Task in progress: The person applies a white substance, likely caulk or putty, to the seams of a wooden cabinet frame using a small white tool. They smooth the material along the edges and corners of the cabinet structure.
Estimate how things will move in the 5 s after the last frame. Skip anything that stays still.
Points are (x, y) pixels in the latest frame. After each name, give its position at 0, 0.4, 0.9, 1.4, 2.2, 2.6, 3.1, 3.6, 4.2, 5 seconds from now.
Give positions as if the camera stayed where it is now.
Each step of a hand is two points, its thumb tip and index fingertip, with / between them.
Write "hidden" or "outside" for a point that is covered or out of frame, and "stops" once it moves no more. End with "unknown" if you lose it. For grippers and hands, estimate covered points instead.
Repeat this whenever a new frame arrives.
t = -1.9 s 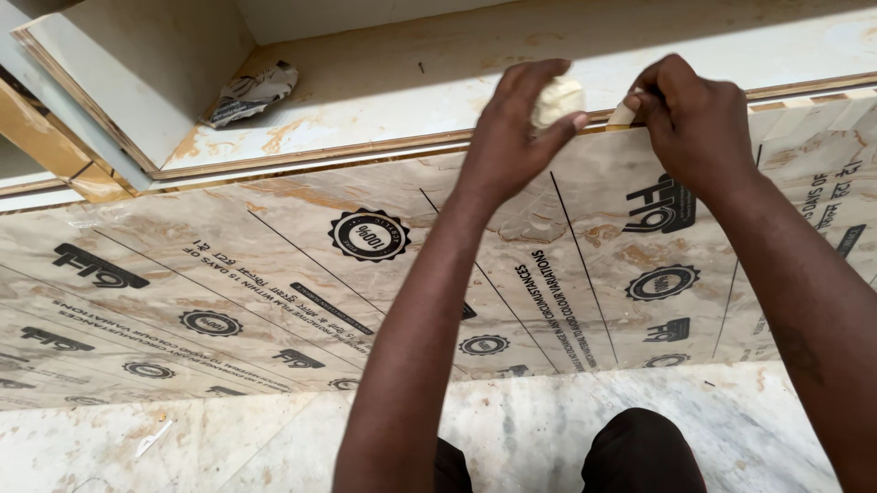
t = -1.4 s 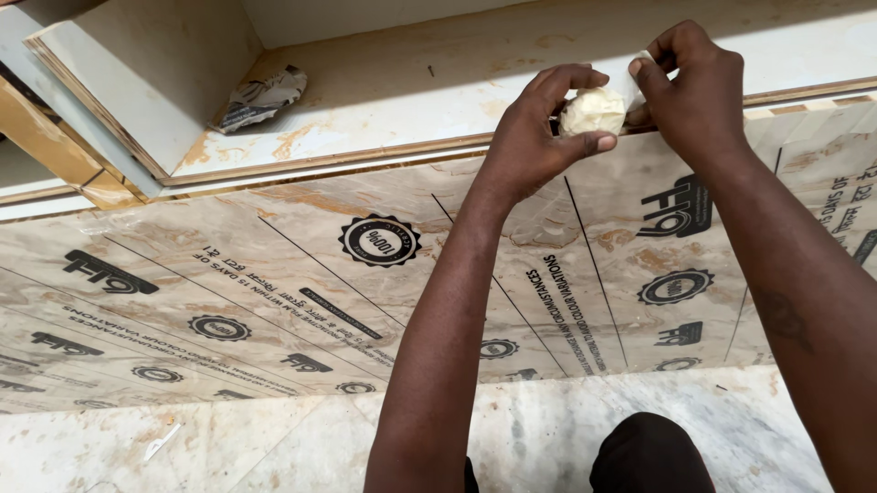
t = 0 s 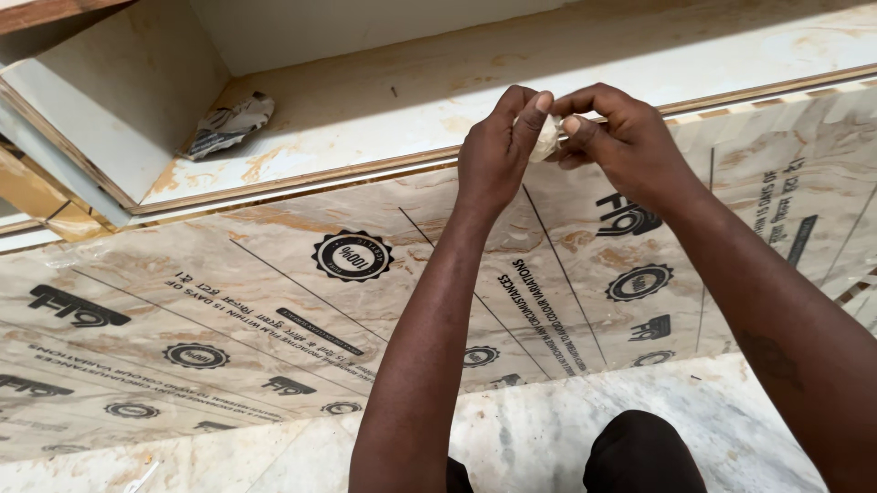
cream ball of wadded masking tape: (544, 136) (563, 122) (585, 108) (580, 108) (583, 109) stops
left hand: (545, 98)/(543, 111) (595, 90)/(596, 92) (615, 112)/(578, 69) (609, 111)/(571, 69) (611, 109)/(573, 70) (610, 108)/(573, 72) (611, 108)/(573, 70) stops
right hand: (570, 121)/(561, 110) (620, 161)/(626, 136) (616, 169)/(625, 159) (618, 165)/(624, 156) (612, 167)/(633, 160) (617, 155)/(634, 155) (614, 160)/(627, 154) (616, 161)/(625, 157) (611, 165)/(623, 161) (617, 159)/(633, 154)

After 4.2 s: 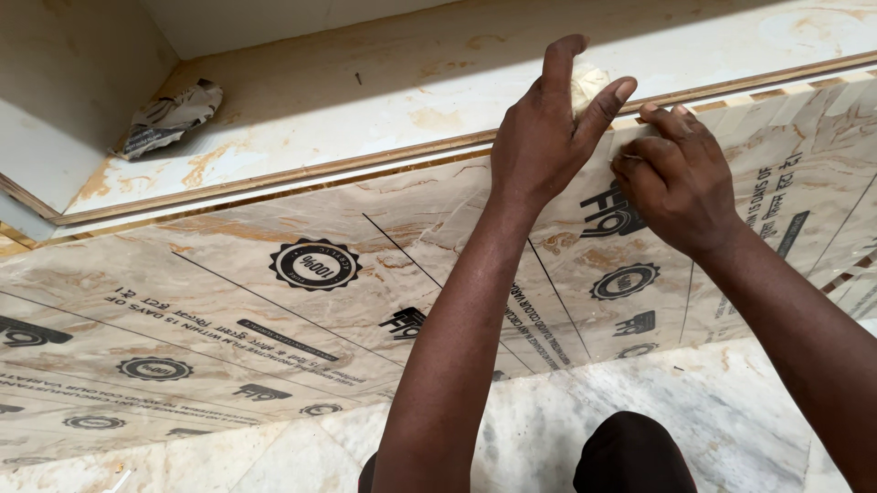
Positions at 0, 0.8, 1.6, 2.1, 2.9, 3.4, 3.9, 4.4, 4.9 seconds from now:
cream ball of wadded masking tape: (588, 89) (588, 92) (596, 97) (591, 108) (590, 98) (601, 99) (614, 96) (610, 87) (610, 88)
strip of masking tape: (622, 133) (627, 142) (630, 81) (603, 86) hidden hidden hidden hidden hidden
left hand: (622, 92)/(576, 43) (625, 94)/(578, 45) (628, 132)/(610, 59) (634, 134)/(609, 45) (617, 97)/(602, 52) (627, 118)/(616, 71) (639, 112)/(612, 65) (639, 98)/(602, 50) (640, 102)/(602, 53)
right hand: (612, 163)/(626, 159) (619, 156)/(638, 151) (633, 62)/(645, 48) (617, 88)/(632, 62) (637, 77)/(619, 69) (661, 148)/(674, 128) (662, 149)/(662, 143) (657, 150)/(666, 139) (664, 149)/(669, 145)

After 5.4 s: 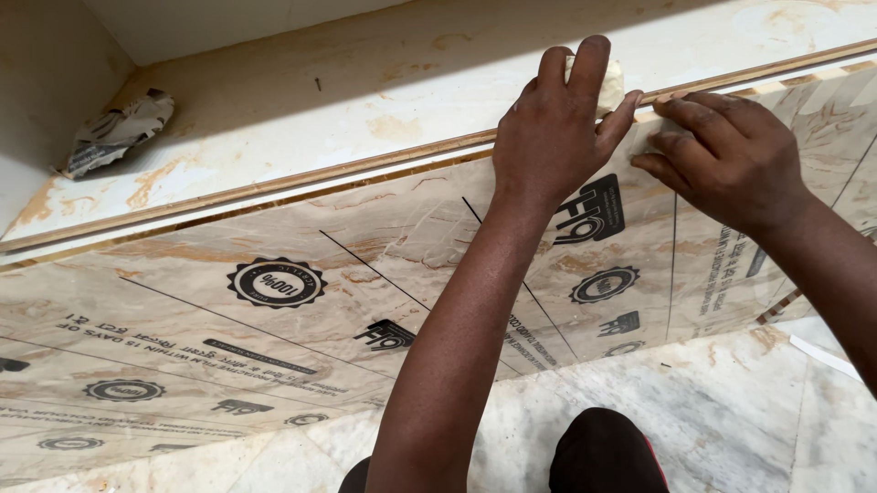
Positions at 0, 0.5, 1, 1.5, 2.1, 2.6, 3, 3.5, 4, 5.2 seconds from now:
cream ball of wadded masking tape: (603, 85) (602, 86) (606, 88) (605, 92) (608, 89) (605, 88) (605, 88) (611, 87) (616, 81) (624, 92)
strip of masking tape: (643, 130) (643, 130) (643, 130) (643, 130) (638, 129) (642, 133) (644, 122) (643, 92) (647, 43) hidden
left hand: (635, 97)/(593, 46) (634, 100)/(593, 51) (636, 103)/(595, 55) (633, 107)/(596, 57) (636, 107)/(598, 53) (633, 105)/(592, 53) (636, 103)/(591, 49) (640, 99)/(596, 47) (635, 103)/(603, 23) (660, 107)/(614, 50)
right hand: (640, 154)/(668, 135) (658, 148)/(663, 141) (648, 143)/(650, 140) (665, 157)/(653, 142) (648, 148)/(657, 132) (635, 169)/(652, 145) (655, 124)/(667, 108) (644, 65)/(658, 56) (665, 12)/(675, 19) (660, 72)/(639, 56)

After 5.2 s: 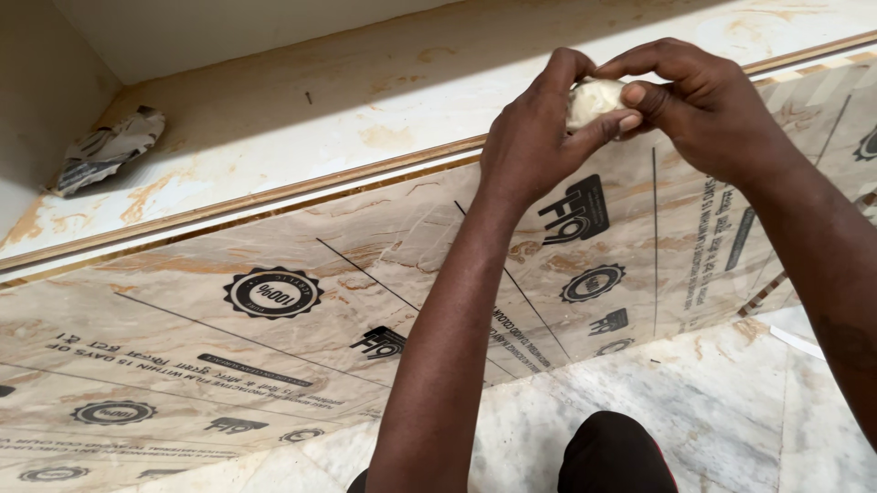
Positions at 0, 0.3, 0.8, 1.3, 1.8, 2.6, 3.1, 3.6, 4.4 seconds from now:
cream ball of wadded masking tape: (598, 107) (581, 105) (596, 110) (594, 110) (592, 112) (589, 110) (587, 111) (590, 102) (577, 86)
strip of masking tape: hidden (678, 106) (678, 106) (678, 106) (673, 97) (674, 97) (648, 80) (612, 26) hidden
left hand: (631, 120)/(586, 68) (612, 113)/(581, 61) (624, 115)/(590, 80) (626, 116)/(592, 79) (623, 118)/(589, 80) (622, 114)/(586, 80) (623, 117)/(586, 83) (602, 122)/(565, 26) (596, 97)/(584, 48)
right hand: (629, 88)/(609, 74) (669, 115)/(679, 108) (664, 130)/(675, 137) (670, 126)/(676, 124) (669, 123)/(677, 126) (689, 102)/(703, 100) (680, 60)/(667, 39) (644, 9)/(658, 8) (590, 143)/(590, 66)

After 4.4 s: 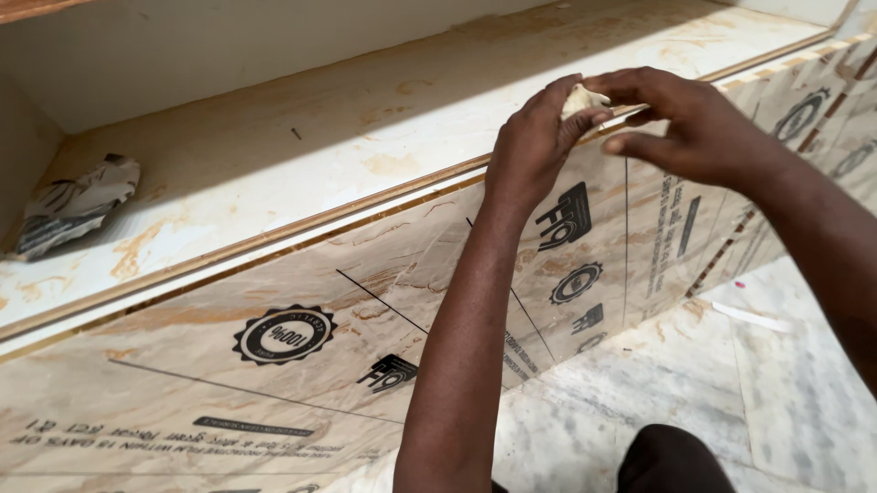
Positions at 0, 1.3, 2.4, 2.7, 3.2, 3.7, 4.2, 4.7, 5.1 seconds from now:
cream ball of wadded masking tape: (580, 105) (592, 91) (589, 82) (591, 85) (599, 90) (602, 90) (604, 92) (609, 104) (614, 104)
strip of masking tape: hidden (671, 119) (671, 119) (671, 119) (671, 119) (659, 130) (674, 121) (646, 121) (647, 113)
left hand: (603, 111)/(578, 76) (628, 81)/(598, 64) (626, 70)/(594, 63) (626, 69)/(596, 70) (635, 71)/(602, 71) (638, 72)/(608, 69) (640, 74)/(612, 70) (644, 84)/(616, 83) (634, 107)/(622, 77)
right hand: (603, 149)/(595, 87) (649, 139)/(654, 128) (673, 141)/(683, 124) (663, 131)/(669, 126) (677, 139)/(673, 135) (665, 134)/(672, 130) (681, 158)/(687, 102) (650, 122)/(654, 112) (647, 105)/(655, 99)

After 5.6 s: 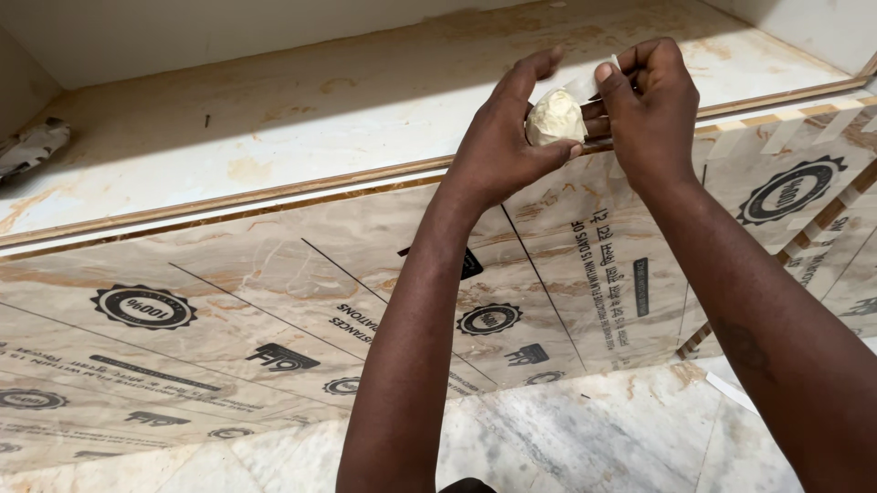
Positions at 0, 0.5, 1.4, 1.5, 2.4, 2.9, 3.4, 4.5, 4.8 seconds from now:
cream ball of wadded masking tape: (555, 120) (545, 110) (512, 108) (512, 107) (508, 114) (509, 115) (507, 116) (539, 94) (575, 111)
strip of masking tape: hidden hidden (600, 150) (600, 150) (600, 150) (599, 157) (597, 150) (598, 117) (604, 75)
left hand: (578, 150)/(553, 45) (572, 117)/(564, 65) (565, 101)/(527, 95) (564, 101)/(527, 98) (559, 107)/(520, 111) (558, 106)/(521, 113) (556, 103)/(522, 113) (547, 125)/(549, 45) (597, 142)/(581, 51)
right hand: (603, 66)/(620, 66) (582, 112)/(571, 99) (623, 154)/(623, 150) (619, 155)/(619, 147) (610, 171)/(602, 157) (620, 159)/(627, 151) (599, 171)/(611, 154) (604, 86)/(623, 85) (622, 53)/(642, 53)

